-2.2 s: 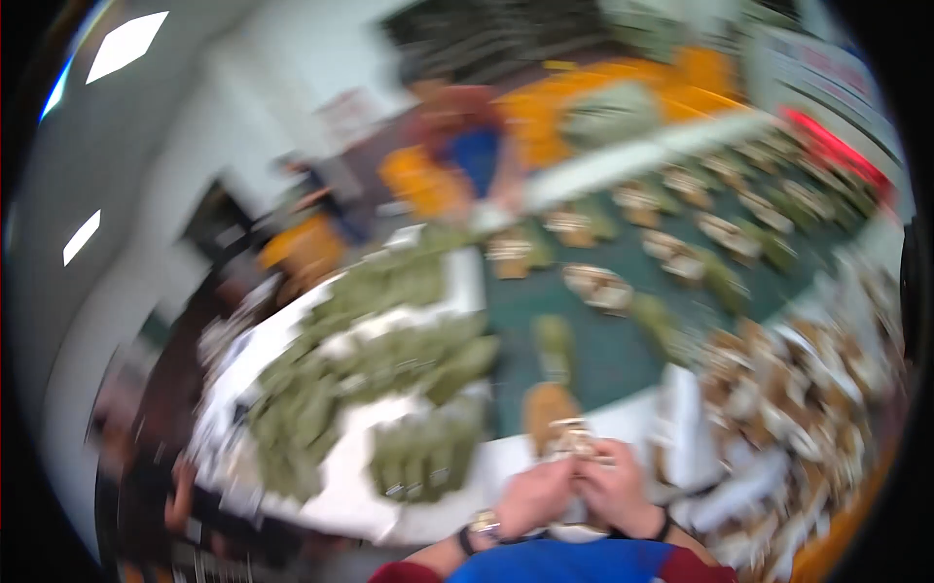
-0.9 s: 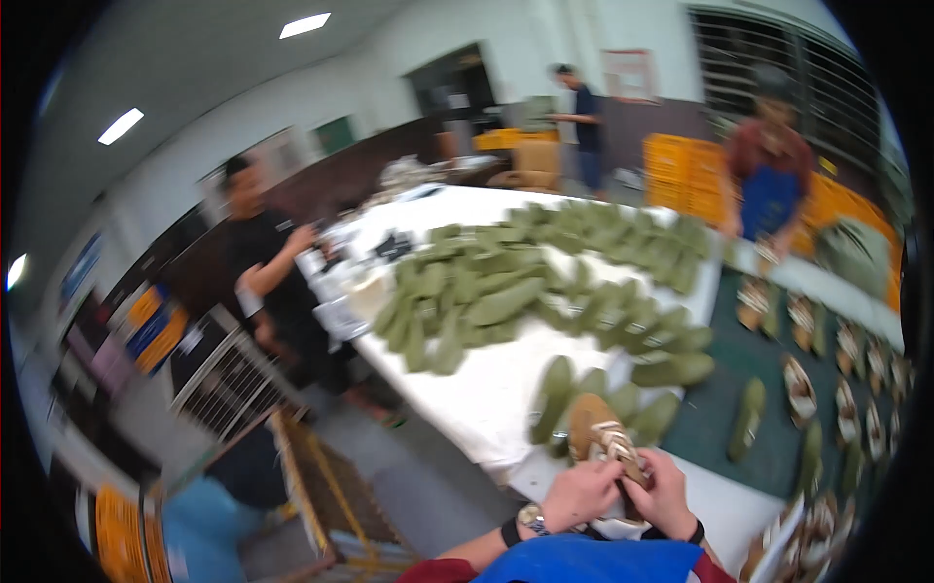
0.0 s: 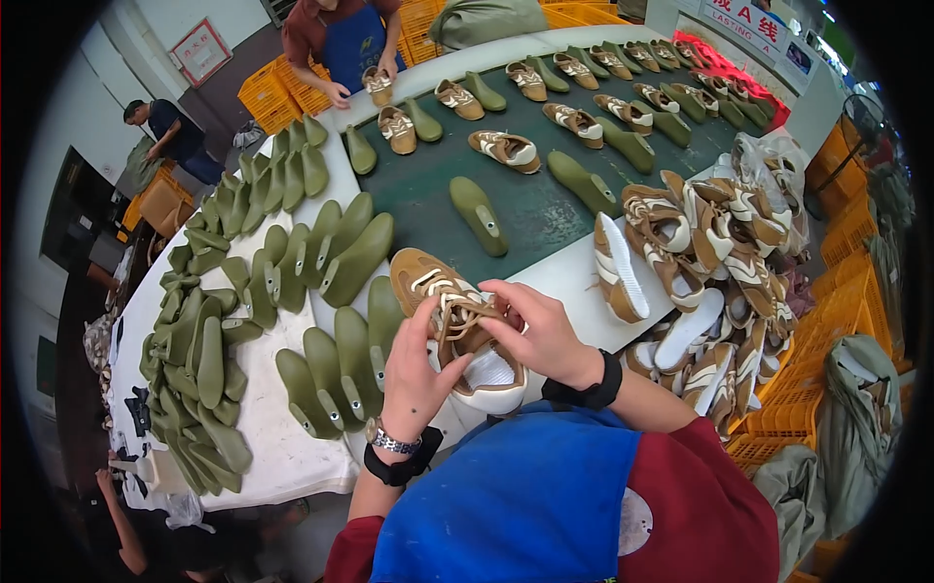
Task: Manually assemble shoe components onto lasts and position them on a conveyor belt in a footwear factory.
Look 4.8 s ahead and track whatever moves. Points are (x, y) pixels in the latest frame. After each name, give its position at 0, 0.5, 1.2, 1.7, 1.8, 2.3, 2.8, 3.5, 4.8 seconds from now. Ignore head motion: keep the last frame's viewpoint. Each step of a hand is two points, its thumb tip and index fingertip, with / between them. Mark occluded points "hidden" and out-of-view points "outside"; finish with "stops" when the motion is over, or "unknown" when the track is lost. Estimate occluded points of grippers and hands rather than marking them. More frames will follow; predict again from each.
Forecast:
brown and white sneaker upper: (457, 326) (456, 272) (436, 286) (411, 287) (418, 215) (442, 185) (459, 169) stops
green shoe last: (385, 313) (385, 313) (385, 313) (385, 313) (385, 313) (385, 313) (385, 313) (470, 315) (470, 306)
green shoe last: (358, 361) (358, 361) (358, 361) (358, 361) (358, 361) (358, 361) (357, 351) (437, 340) (429, 332)
green shoe last: (358, 259) (358, 259) (358, 259) (358, 259) (358, 259) (358, 259) (358, 259) (358, 259) (374, 296)
green shoe last: (344, 238) (344, 238) (344, 238) (344, 238) (344, 238) (344, 238) (344, 238) (344, 238) (341, 281)
left hand: (467, 360)/(436, 300) (440, 292)/(438, 266) (379, 265)/(417, 250) (363, 268)/(391, 260) (379, 282)/(378, 280) (405, 381)/(374, 366) (368, 365)/(347, 353) (478, 363)/(442, 331) (383, 307)/(363, 316)
right hand: (487, 324)/(484, 288) (491, 301)/(482, 257) (466, 275)/(459, 250) (459, 321)/(459, 306) (455, 252)/(461, 238) (452, 205)/(451, 198) (399, 340)/(392, 314) (477, 359)/(476, 328) (466, 356)/(472, 335)

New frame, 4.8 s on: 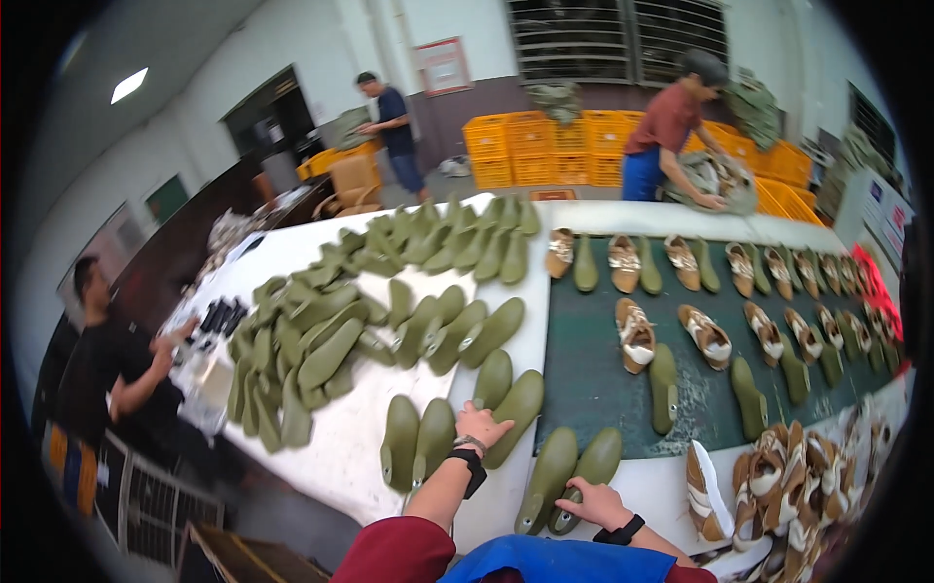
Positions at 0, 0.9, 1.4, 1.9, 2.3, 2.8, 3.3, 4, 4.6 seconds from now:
brown and white sneaker upper: (708, 491) (708, 491) (708, 491) (708, 491) (704, 486) (646, 455) (626, 462) (618, 469) (608, 489)
green shoe last: (590, 474) (590, 467) (588, 387) (606, 390) stops
green shoe last: (514, 414) (509, 464) stops
green shoe last: (492, 382) (472, 444) (478, 449) stops
left hand: (512, 424)/(489, 418) (505, 487)/(495, 470) (502, 499)/(495, 479) (496, 484)/(489, 462) (496, 486)/(493, 461) (633, 489)/(639, 449) (614, 479)/(617, 470) (588, 454)/(597, 433) (617, 496)/(615, 489)
right hand: (557, 506)/(571, 490) (577, 499)/(577, 483) (577, 410)/(574, 397) (659, 475)/(661, 461) (700, 531)/(725, 507) (648, 513)/(647, 492) (638, 498)/(635, 482) (613, 503)/(609, 502) (634, 499)/(637, 490)

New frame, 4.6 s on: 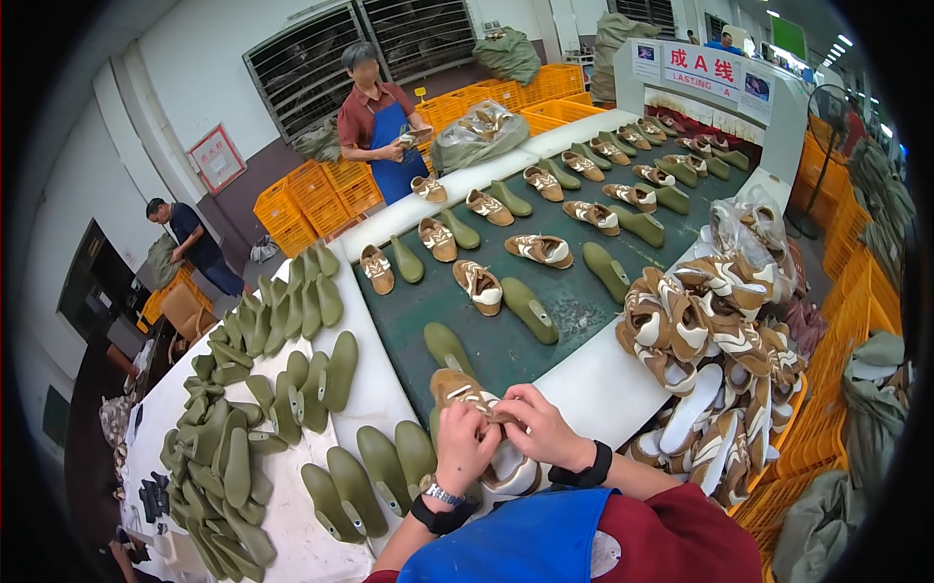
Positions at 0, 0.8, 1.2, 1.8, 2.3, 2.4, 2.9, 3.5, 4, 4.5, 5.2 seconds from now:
brown and white sneaker upper: (482, 426) (489, 420) (469, 427) (399, 281) (429, 309) stops
green shoe last: (441, 452) (441, 452) (441, 452) (441, 452) (441, 452) (441, 447) (439, 463) (448, 455) (459, 447) stops
green shoe last: (356, 491) (356, 491) (356, 491) (356, 491) (356, 491) (356, 491) (356, 491) (373, 479) (362, 478) stops
green shoe last: (250, 535) (250, 535) (250, 535) (250, 535) (250, 535) (250, 535) (250, 535) (250, 535) (238, 528) (321, 514) (321, 514)
green shoe last: (236, 466) (236, 466) (236, 466) (236, 466) (236, 466) (236, 466) (236, 466) (236, 466) (236, 466) (236, 466) (242, 502)
left hand: (496, 427)/(488, 422) (488, 429)/(483, 404) (464, 428)/(461, 412) (453, 495)/(425, 479) (443, 490)/(416, 474) (438, 491)/(411, 476) (425, 488)/(400, 473) (367, 495)/(343, 491) (285, 543)/(252, 544) (314, 516)/(287, 505) (250, 520)/(229, 527)
right hand: (507, 419)/(500, 411) (518, 415)/(514, 406) (494, 473)/(481, 454) (407, 324)/(411, 312) (446, 450)/(442, 440) (451, 489)/(445, 472) (445, 483)/(448, 457) (465, 475)/(449, 440) (488, 478)/(471, 452) (489, 478)/(476, 455) (481, 481)/(472, 459)

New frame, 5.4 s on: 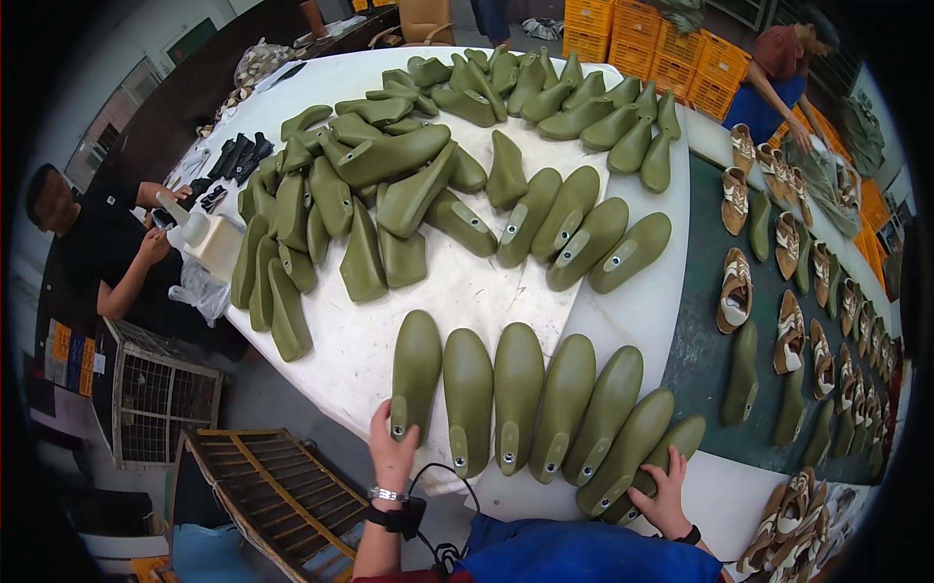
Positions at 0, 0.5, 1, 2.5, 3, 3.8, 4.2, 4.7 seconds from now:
brown and white sneaker upper: hidden hidden hidden (803, 545) (806, 564) (675, 572) outside outside
green shoe last: (661, 459) (669, 456) (663, 460) (693, 369) (710, 400) stops
left hand: (414, 430)/(386, 403) (418, 314)/(396, 267) (387, 254)/(382, 254) (593, 518)/(619, 486) (673, 562)/(706, 538) (644, 572)/(686, 540) (648, 582)/(661, 574) outside
right hand: (630, 495)/(645, 471) (631, 496)/(646, 473) (622, 496)/(639, 473) (670, 404)/(688, 378) (781, 541)/(784, 548) (647, 582)/(671, 571) outside outside

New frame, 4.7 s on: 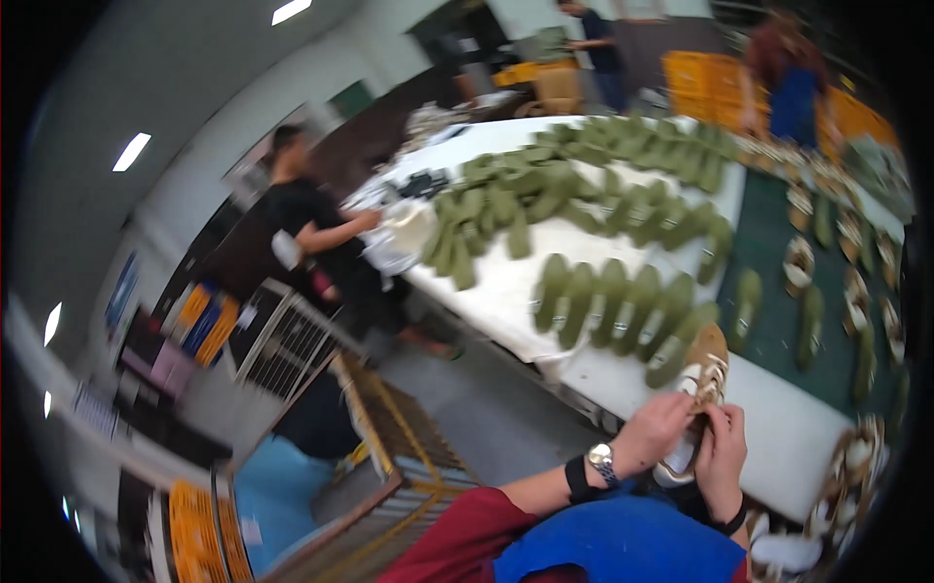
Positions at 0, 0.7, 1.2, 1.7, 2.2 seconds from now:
brown and white sneaker upper: (696, 396) (589, 441) (594, 395) (643, 346) (709, 346)
left hand: (686, 420)/(691, 397) (592, 428)/(598, 411) (601, 410)/(613, 392) (620, 370)/(634, 359) (673, 395)/(668, 384)
right hand: (713, 429)/(708, 410) (623, 438)/(611, 441) (609, 418)/(615, 411) (634, 385)/(631, 365) (719, 373)/(726, 351)

